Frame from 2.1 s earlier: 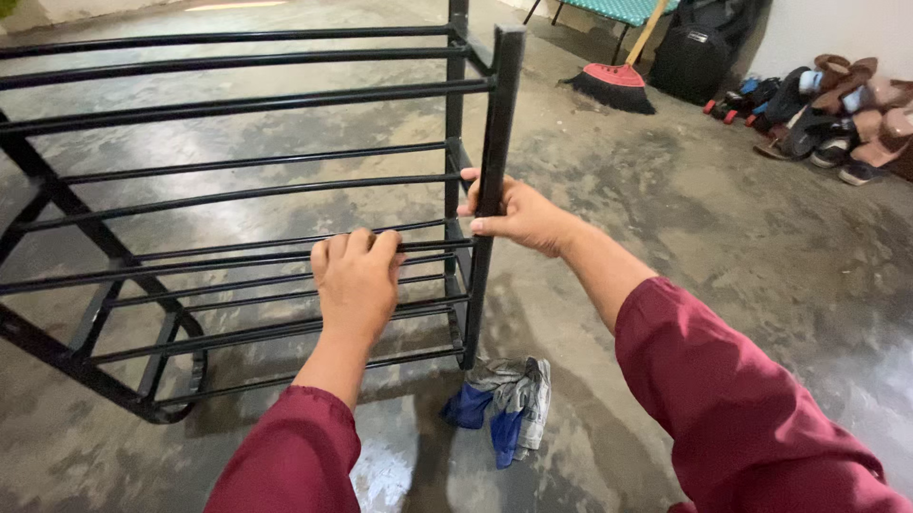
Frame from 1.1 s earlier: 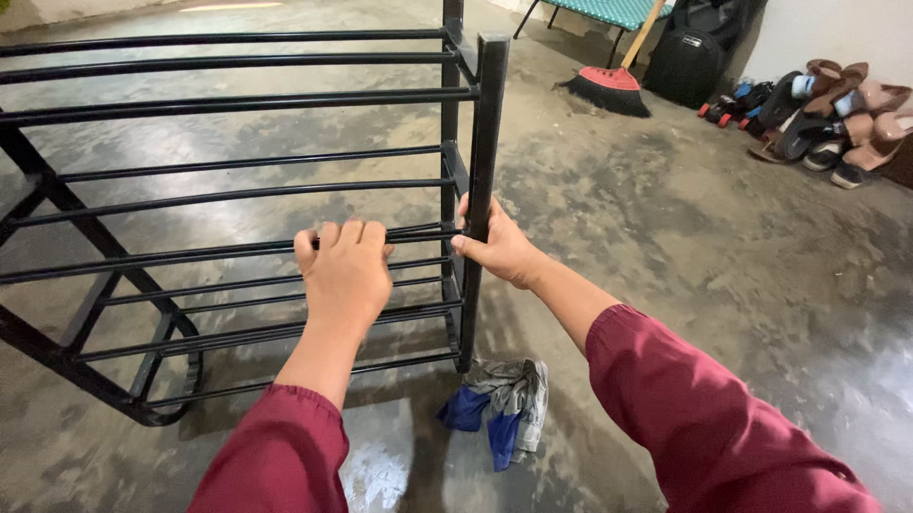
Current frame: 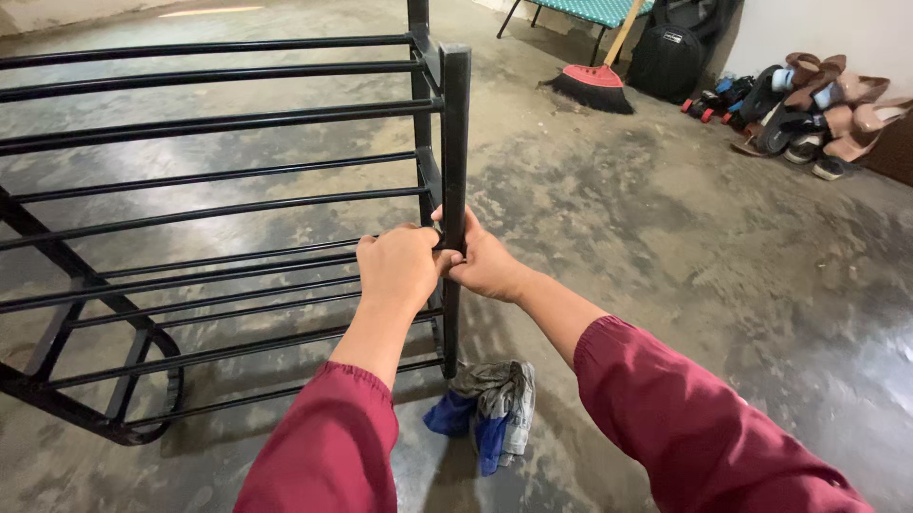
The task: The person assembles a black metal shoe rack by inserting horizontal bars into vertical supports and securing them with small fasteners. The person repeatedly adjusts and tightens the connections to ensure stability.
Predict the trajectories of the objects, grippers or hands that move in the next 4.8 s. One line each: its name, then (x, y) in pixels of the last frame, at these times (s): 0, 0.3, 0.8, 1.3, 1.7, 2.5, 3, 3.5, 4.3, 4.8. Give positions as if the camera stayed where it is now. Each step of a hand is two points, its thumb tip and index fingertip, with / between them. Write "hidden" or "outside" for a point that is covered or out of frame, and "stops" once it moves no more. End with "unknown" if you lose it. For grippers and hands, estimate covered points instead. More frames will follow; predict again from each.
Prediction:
left hand: (459, 257)/(435, 256) (457, 261)/(428, 248) (449, 260)/(430, 242) (448, 266)/(428, 244) (431, 264)/(432, 253) (414, 247)/(398, 249) (412, 248)/(399, 252) (414, 245)/(396, 252) (431, 251)/(419, 251) (410, 222)/(401, 225)
right hand: (452, 264)/(435, 217) (444, 268)/(436, 218) (442, 269)/(431, 219) (446, 270)/(431, 221) (439, 270)/(444, 217) (437, 273)/(439, 220) (432, 269)/(435, 219) (433, 267)/(436, 217) (448, 225)/(456, 221) (466, 226)/(473, 222)

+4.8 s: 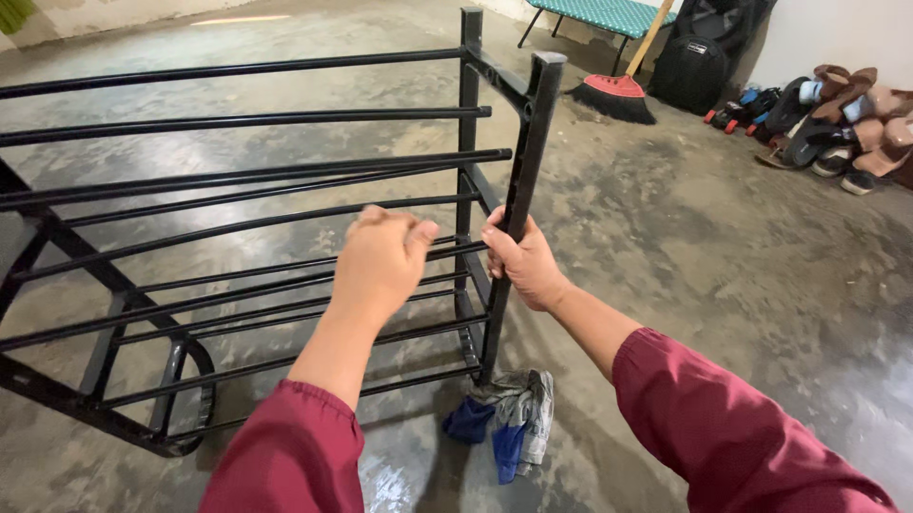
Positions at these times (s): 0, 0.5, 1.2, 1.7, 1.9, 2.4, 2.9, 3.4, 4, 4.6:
black metal shoe rack: (271, 239) (281, 240) (275, 252) (274, 262) (279, 264) (279, 261) (281, 267) (280, 258) (275, 261) (269, 249)
left hand: (430, 225)/(420, 228) (420, 217)/(412, 214) (452, 214)/(440, 231) (462, 230)/(452, 245) (461, 232)/(452, 242) (460, 237)/(455, 237) (449, 241)/(442, 262) (442, 247)/(436, 258) (460, 237)/(457, 251) (455, 234)/(451, 217)
right hand: (484, 230)/(491, 227) (479, 242)/(487, 235) (470, 271)/(486, 227) (508, 224)/(477, 235) (480, 224)/(470, 238) (475, 225)/(464, 240) (474, 230)/(454, 256) (467, 226)/(453, 248) (466, 228)/(454, 249) (476, 210)/(466, 237)

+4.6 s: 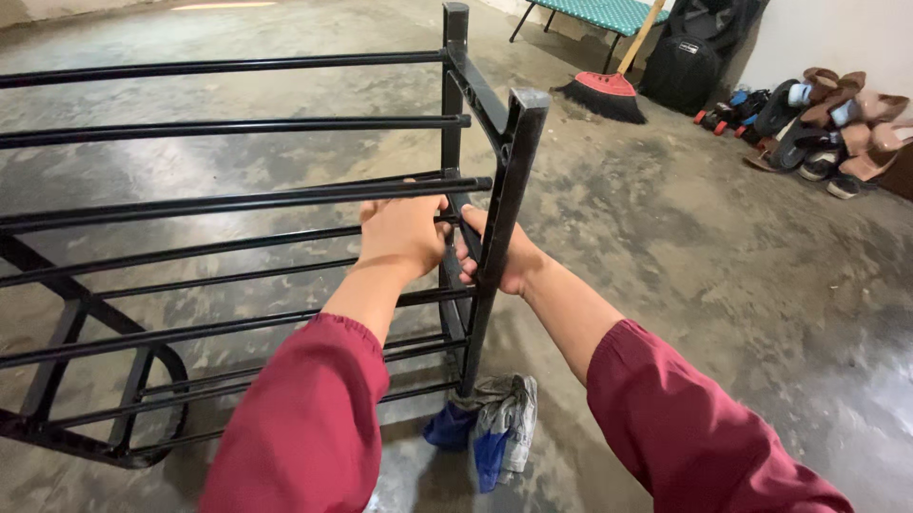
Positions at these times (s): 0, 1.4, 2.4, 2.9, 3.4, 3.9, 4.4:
black metal shoe rack: (257, 242) (276, 220) (270, 225) stops
left hand: (446, 230)/(442, 213) (450, 258)/(462, 246) (458, 245)/(465, 231) (460, 247)/(452, 242) (471, 244)/(453, 261) (467, 253)/(465, 269) (471, 249)/(476, 271)
right hand: (468, 206)/(457, 233) (463, 243)/(471, 208) (468, 249)/(471, 216) (466, 256)/(471, 219) (519, 197)/(470, 224) (495, 228)/(474, 243) (489, 228)/(474, 240)

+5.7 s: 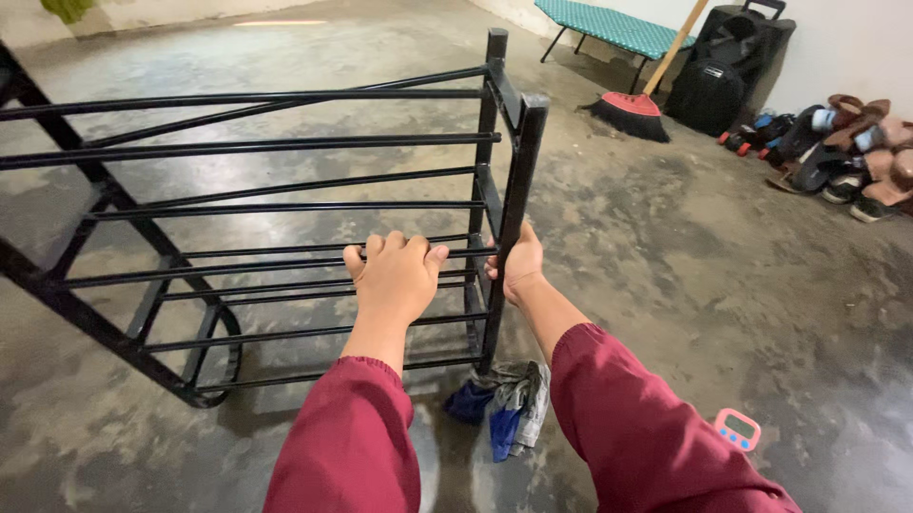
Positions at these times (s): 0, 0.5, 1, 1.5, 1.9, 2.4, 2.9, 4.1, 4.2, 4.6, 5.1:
black metal shoe rack: (285, 221) (294, 217) (314, 210) (391, 210) (398, 208) (416, 202) (450, 211) (483, 220) (483, 221) (494, 236) (493, 235)
left hand: (440, 249)/(424, 253) (383, 266)/(357, 251) (341, 261)/(312, 255) (438, 254)/(421, 250) (447, 254)/(431, 253) (426, 246)/(421, 226) (273, 246)/(237, 230) (222, 241)/(306, 258) (267, 239)/(299, 259) (307, 263)/(308, 256) (315, 264)/(314, 261)
right hand: (519, 220)/(499, 231) (530, 215)/(508, 235) (549, 201)/(536, 220) (654, 207)/(627, 215) (676, 206)/(659, 201) (457, 256)/(460, 236) (477, 247)/(483, 241) (338, 239)/(334, 209) (335, 235)/(334, 212) (326, 248)/(320, 239) (300, 243)/(319, 252)

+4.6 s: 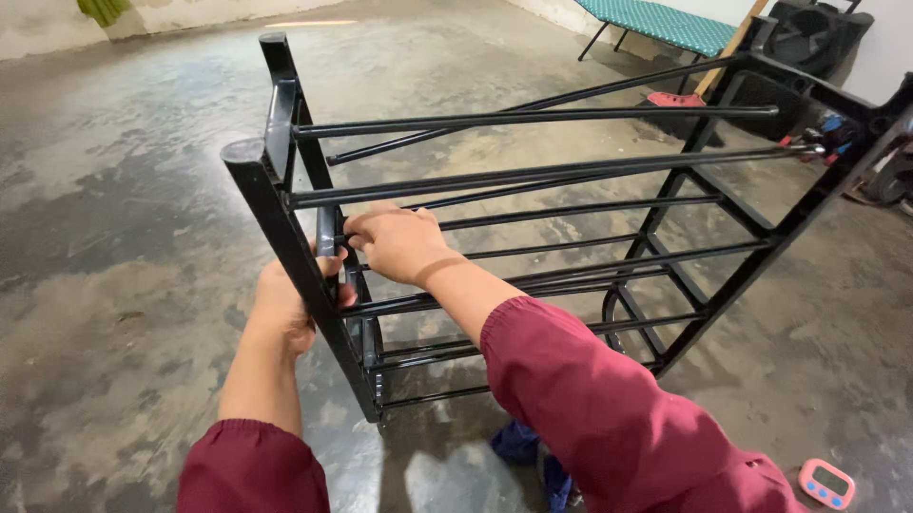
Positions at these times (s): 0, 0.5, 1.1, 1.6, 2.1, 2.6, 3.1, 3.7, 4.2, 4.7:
black metal shoe rack: (525, 235) (524, 234) (529, 235) (536, 234) (531, 231) (538, 235) stops
left hand: (338, 258)/(339, 251) (346, 260)/(345, 256) (350, 259)/(351, 253) (356, 262)/(355, 260) (358, 258)/(357, 257) (363, 259)/(365, 253) (359, 252)/(359, 254) (338, 246)/(347, 257) (346, 248)/(355, 264) (342, 244)/(352, 263)
right hand: (355, 244)/(349, 234) (331, 238)/(348, 248) (333, 240)/(359, 267) (369, 256)/(366, 259) (357, 253)/(366, 262) (342, 232)/(369, 252) (345, 234)/(364, 264) (376, 246)/(382, 252) (379, 246)/(380, 252) (373, 247)/(373, 249)

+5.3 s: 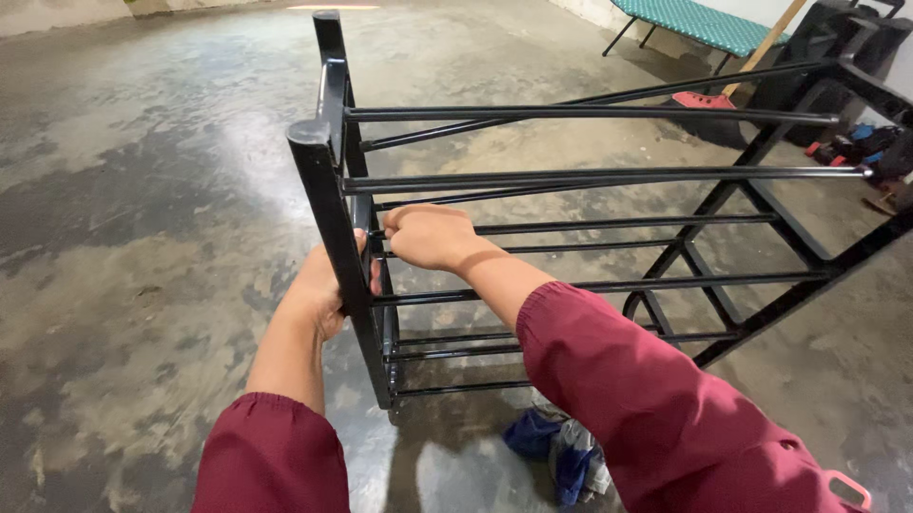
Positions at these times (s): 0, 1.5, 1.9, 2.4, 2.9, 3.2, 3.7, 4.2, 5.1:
black metal shoe rack: (564, 235) (506, 220) (492, 209) (480, 212) (460, 209) (432, 208) (421, 215) (422, 219) (438, 232)
left hand: (362, 227)/(373, 258) (277, 209)/(291, 197) (478, 226)/(470, 204) (485, 256)/(470, 246) (456, 252)/(445, 239) (425, 255)/(396, 245) (492, 260)/(480, 240) (568, 200)/(587, 133) (556, 189)/(565, 175)
right hand: (396, 234)/(387, 234) (512, 251)/(525, 244) (545, 251)/(560, 240) (647, 232)/(699, 206) (703, 207)/(698, 218) (652, 205)/(654, 213) (638, 221)/(648, 221) (628, 227)/(642, 224) (647, 180)/(651, 179)

